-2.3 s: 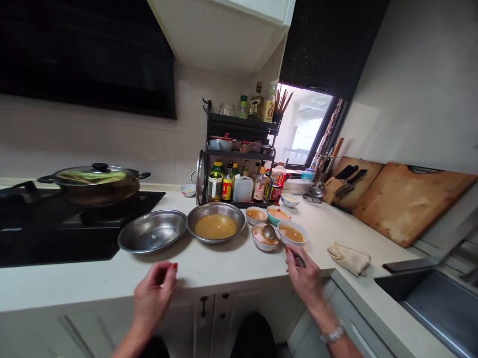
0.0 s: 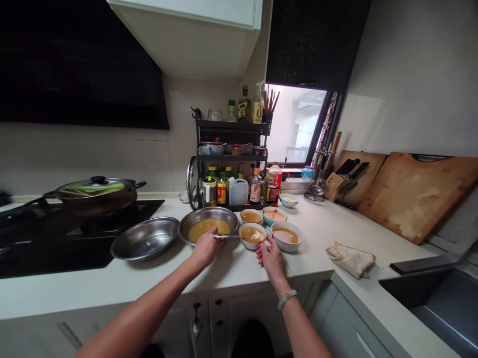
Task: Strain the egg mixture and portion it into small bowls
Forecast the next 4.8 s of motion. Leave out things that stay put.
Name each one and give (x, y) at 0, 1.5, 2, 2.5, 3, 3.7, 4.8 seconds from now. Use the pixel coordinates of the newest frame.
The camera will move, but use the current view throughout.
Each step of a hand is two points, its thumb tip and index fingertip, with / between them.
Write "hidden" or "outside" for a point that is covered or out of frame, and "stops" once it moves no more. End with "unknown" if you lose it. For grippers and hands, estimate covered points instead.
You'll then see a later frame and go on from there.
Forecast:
small metal ladle: (234, 237) (237, 228) (232, 230) (218, 221) (192, 219) (235, 228) (228, 226)
left hand: (220, 241)/(220, 240) (231, 226)/(235, 225) (222, 223)/(226, 223) (208, 214)/(212, 213) (186, 221)/(191, 218) (227, 231)/(231, 229) (216, 221)/(219, 219)

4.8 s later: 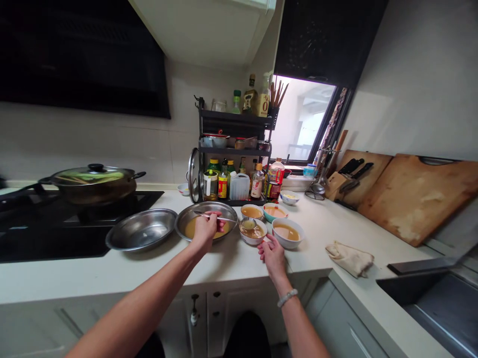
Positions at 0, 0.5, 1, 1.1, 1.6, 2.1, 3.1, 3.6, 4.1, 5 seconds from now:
small metal ladle: (230, 221) (198, 208) (210, 211) (222, 213) (238, 228) (228, 221) (199, 213) (220, 214) (238, 228) (234, 226)
left hand: (218, 215)/(221, 213) (191, 207)/(195, 205) (202, 214)/(207, 211) (210, 214)/(215, 212) (231, 226)/(235, 226) (217, 217)/(221, 214) (200, 213)/(204, 211) (210, 207)/(216, 208) (231, 220)/(234, 220) (225, 219)/(229, 218)

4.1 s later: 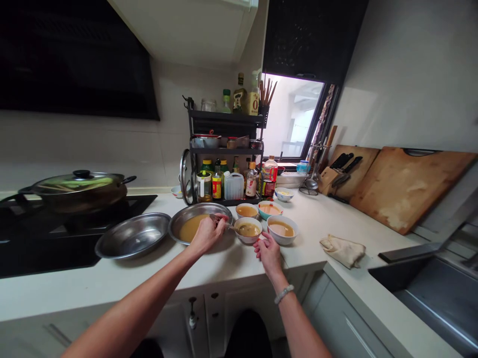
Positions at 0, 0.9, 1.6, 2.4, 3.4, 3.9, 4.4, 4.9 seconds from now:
small metal ladle: (232, 228) (229, 226) (225, 221) (192, 214) (232, 230) (222, 223) (197, 212) (198, 211)
left hand: (225, 220)/(228, 220) (219, 219)/(223, 219) (214, 214)/(219, 214) (181, 212)/(187, 210) (223, 227)/(228, 226) (206, 218)/(212, 215) (183, 210)/(188, 207) (190, 224)/(196, 218)

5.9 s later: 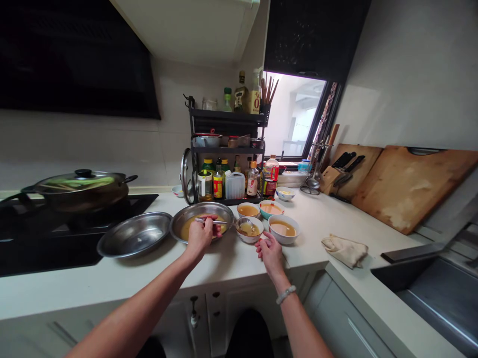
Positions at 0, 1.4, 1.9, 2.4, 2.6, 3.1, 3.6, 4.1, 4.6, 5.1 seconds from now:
small metal ladle: (225, 223) (202, 212) (237, 228) (230, 225) (226, 224) (210, 216) (191, 218) (205, 214) (226, 219) (232, 228)
left hand: (212, 219)/(217, 217) (190, 216)/(195, 211) (230, 230)/(236, 228) (216, 220)/(221, 219) (213, 219)/(218, 217) (193, 213)/(198, 211) (184, 218)/(189, 215) (193, 214)/(198, 213) (216, 219)/(220, 217) (221, 222)/(226, 222)

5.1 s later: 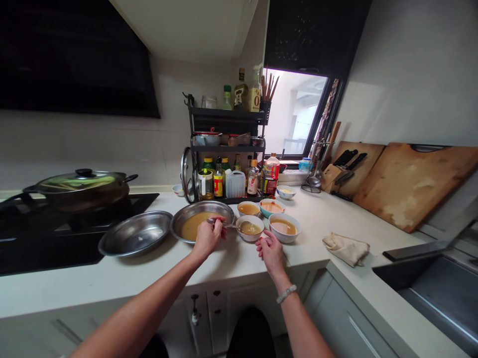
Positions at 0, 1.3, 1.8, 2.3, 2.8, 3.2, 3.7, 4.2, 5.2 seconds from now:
small metal ladle: (232, 227) (219, 220) (208, 216) (195, 215) (210, 212) (235, 227) (227, 221) (211, 214) (217, 218)
left hand: (221, 220)/(226, 221) (203, 217)/(209, 212) (192, 213)/(196, 210) (180, 212)/(185, 210) (197, 218)/(204, 213) (230, 230)/(236, 228) (214, 217)/(220, 215) (193, 211)/(198, 209) (207, 219)/(212, 217)

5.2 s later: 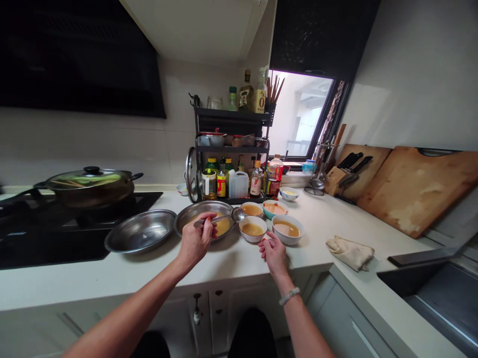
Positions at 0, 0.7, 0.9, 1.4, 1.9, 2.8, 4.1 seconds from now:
small metal ladle: (222, 218) (236, 225) (234, 226) (231, 224) (231, 224) (230, 227) (196, 211)
left hand: (212, 218)/(217, 216) (230, 223)/(235, 223) (227, 222)/(232, 222) (219, 220)/(224, 218) (219, 219)/(223, 217) (217, 222)/(221, 220) (180, 209)/(185, 206)

